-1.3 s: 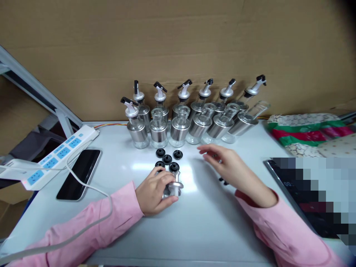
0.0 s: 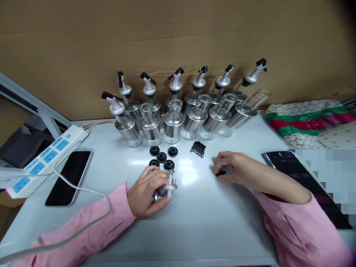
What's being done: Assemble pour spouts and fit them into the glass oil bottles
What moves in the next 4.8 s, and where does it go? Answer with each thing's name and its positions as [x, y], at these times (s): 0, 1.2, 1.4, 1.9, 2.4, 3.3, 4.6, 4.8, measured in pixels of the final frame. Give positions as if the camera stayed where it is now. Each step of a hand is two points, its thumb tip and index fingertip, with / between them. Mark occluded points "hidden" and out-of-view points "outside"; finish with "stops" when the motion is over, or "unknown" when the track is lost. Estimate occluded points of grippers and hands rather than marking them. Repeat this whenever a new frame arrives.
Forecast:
silver pour spout body: [170, 187] [176, 183] [176, 183] [177, 184] [178, 186] [175, 181] [177, 186] [176, 184]
small black spout tip cap: [220, 174] [186, 176] [187, 177] [187, 176] [187, 179] [184, 173] [184, 176] hidden
large black smartphone: [304, 187] [304, 187] [304, 187] [304, 187] [304, 187] [304, 187] [265, 165] [270, 167]
left hand: [168, 198]/[172, 184] [168, 189]/[178, 188] [168, 189]/[178, 187] [170, 190]/[178, 188] [171, 192]/[179, 188] [170, 188]/[178, 186] [169, 194]/[178, 189] [169, 193]/[177, 188]
right hand: [217, 173]/[217, 176] [186, 180]/[186, 179] [189, 180]/[184, 179] [187, 174]/[175, 174] [187, 175]/[178, 177] [186, 173]/[185, 177] [234, 151]/[254, 133] [187, 173]/[186, 165]

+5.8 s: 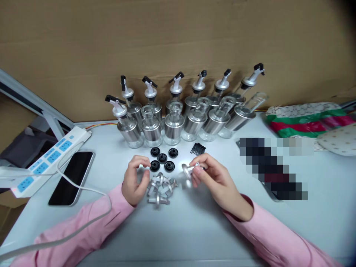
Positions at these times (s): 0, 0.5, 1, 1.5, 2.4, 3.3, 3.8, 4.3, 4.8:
silver pour spout body: [187, 171] [195, 165] [189, 165] [177, 178] [181, 175] [183, 174] [186, 177] [185, 173] [185, 173]
black ribbed rubber stopper: [155, 166] [155, 166] [161, 173] [167, 178] [172, 173] [176, 173] [178, 177] [179, 173] [179, 172]
left hand: [147, 171]/[149, 166] [155, 165]/[153, 164] [154, 177]/[157, 171] [157, 183]/[161, 183] [160, 186]/[166, 170] [169, 199]/[167, 171] [164, 198]/[171, 178] [162, 196]/[173, 173] [159, 199]/[174, 172]
right hand: [194, 168]/[191, 170] [203, 160]/[201, 161] [198, 164]/[193, 164] [186, 180]/[181, 179] [191, 179]/[189, 177] [193, 180]/[189, 176] [191, 178]/[188, 177] [189, 178]/[192, 178] [188, 177]/[191, 177]

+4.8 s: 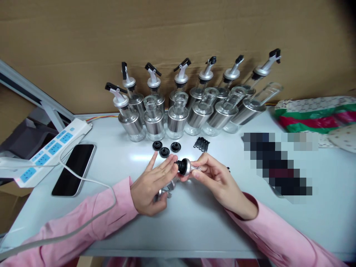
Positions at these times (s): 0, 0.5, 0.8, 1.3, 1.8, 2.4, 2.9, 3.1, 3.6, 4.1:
silver pour spout body: [189, 167] [194, 173] [185, 193] [178, 201] [179, 203] [179, 205] [180, 205] [178, 200] [176, 190] [174, 181]
small black spout tip cap: hidden hidden hidden [177, 213] [179, 214] [178, 213] [179, 212] [176, 216] [185, 202] [187, 187]
black ribbed rubber stopper: [182, 166] [189, 175] [181, 188] [179, 191] [180, 194] [180, 197] [181, 197] [180, 190] [172, 177] [168, 172]
left hand: [161, 192]/[178, 166] [170, 191]/[186, 179] [171, 192]/[180, 185] [172, 193]/[177, 186] [173, 194]/[176, 190] [174, 194]/[177, 192] [174, 194]/[178, 192] [173, 193]/[176, 185] [168, 189]/[176, 181] [171, 184]/[174, 176]
right hand: [192, 171]/[195, 172] [190, 166]/[183, 175] [186, 183]/[187, 178] [185, 195]/[184, 193] [186, 195]/[181, 196] [188, 192]/[184, 197] [190, 191]/[185, 197] [185, 192]/[184, 189] [183, 186]/[178, 189] [185, 189]/[183, 189]

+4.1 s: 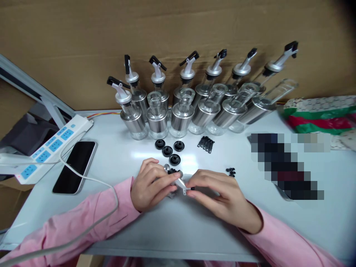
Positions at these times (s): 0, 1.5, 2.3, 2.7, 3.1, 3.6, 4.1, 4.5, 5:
silver pour spout body: [178, 182] [172, 182] [182, 188] [181, 187] [181, 188] [179, 190] [180, 193] [180, 192] [178, 187]
small black spout tip cap: [192, 188] [169, 167] [182, 172] [183, 173] [183, 173] [180, 174] [180, 172] [180, 171] [180, 169]
black ribbed rubber stopper: [171, 172] [168, 191] [175, 197] [175, 196] [174, 196] [175, 199] [176, 203] [177, 203] [174, 196]
black plastic spout lever: hidden [204, 157] [188, 172] [190, 168] [189, 172] [185, 176] [183, 177] [182, 177] [198, 160]
left hand: [175, 184]/[178, 176] [178, 197]/[176, 183] [184, 208]/[184, 188] [184, 208]/[182, 187] [183, 207]/[181, 187] [182, 212]/[179, 188] [184, 217]/[179, 191] [184, 216]/[181, 191] [181, 210]/[180, 187]
right hand: [189, 191]/[188, 190] [209, 163]/[206, 162] [194, 177]/[193, 179] [197, 175]/[198, 178] [194, 180]/[197, 184] [190, 187]/[193, 189] [182, 206]/[187, 186] [183, 200]/[184, 185] [189, 181]/[189, 186]

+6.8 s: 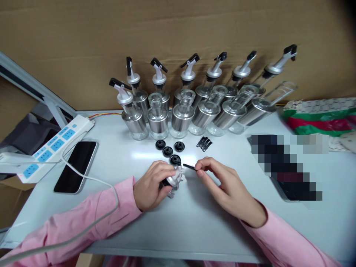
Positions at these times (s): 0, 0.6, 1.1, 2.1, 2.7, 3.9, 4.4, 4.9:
silver pour spout body: [174, 179] [168, 190] [170, 194] [171, 194] [170, 192] [170, 194] [170, 194] [170, 198]
black ribbed rubber stopper: [166, 182] [160, 191] hidden hidden hidden hidden hidden hidden
black plastic spout lever: [190, 167] [185, 189] [185, 189] [184, 195] [184, 194] [182, 196] [181, 197] [182, 201]
left hand: [171, 190]/[178, 176] [179, 198]/[175, 188] [179, 196]/[176, 190] [184, 207]/[176, 190] [183, 213]/[175, 186] [182, 213]/[174, 190] [183, 217]/[174, 188] [187, 222]/[173, 194]
right hand: [201, 171]/[197, 172] [193, 187]/[186, 188] [186, 193]/[181, 189] [188, 188]/[183, 192] [187, 193]/[186, 195] [187, 197]/[182, 189] [186, 196]/[182, 192] [184, 202]/[182, 195]

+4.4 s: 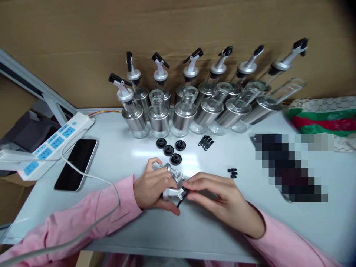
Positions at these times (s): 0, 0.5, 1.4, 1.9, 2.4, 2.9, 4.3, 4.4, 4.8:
left hand: [184, 217]/[175, 188] [188, 223]/[174, 193] [188, 222]/[173, 195] [183, 217]/[176, 193] [179, 211]/[181, 188] [178, 211]/[181, 191] [184, 205]/[176, 192] [185, 206]/[177, 192] [185, 215]/[176, 193]
right hand: [187, 196]/[183, 192] [185, 202]/[183, 195] [182, 204]/[181, 199] [185, 200]/[178, 189] [191, 194]/[179, 182] [187, 202]/[185, 193] [189, 202]/[187, 204] [187, 202]/[186, 205] [186, 201]/[188, 192]

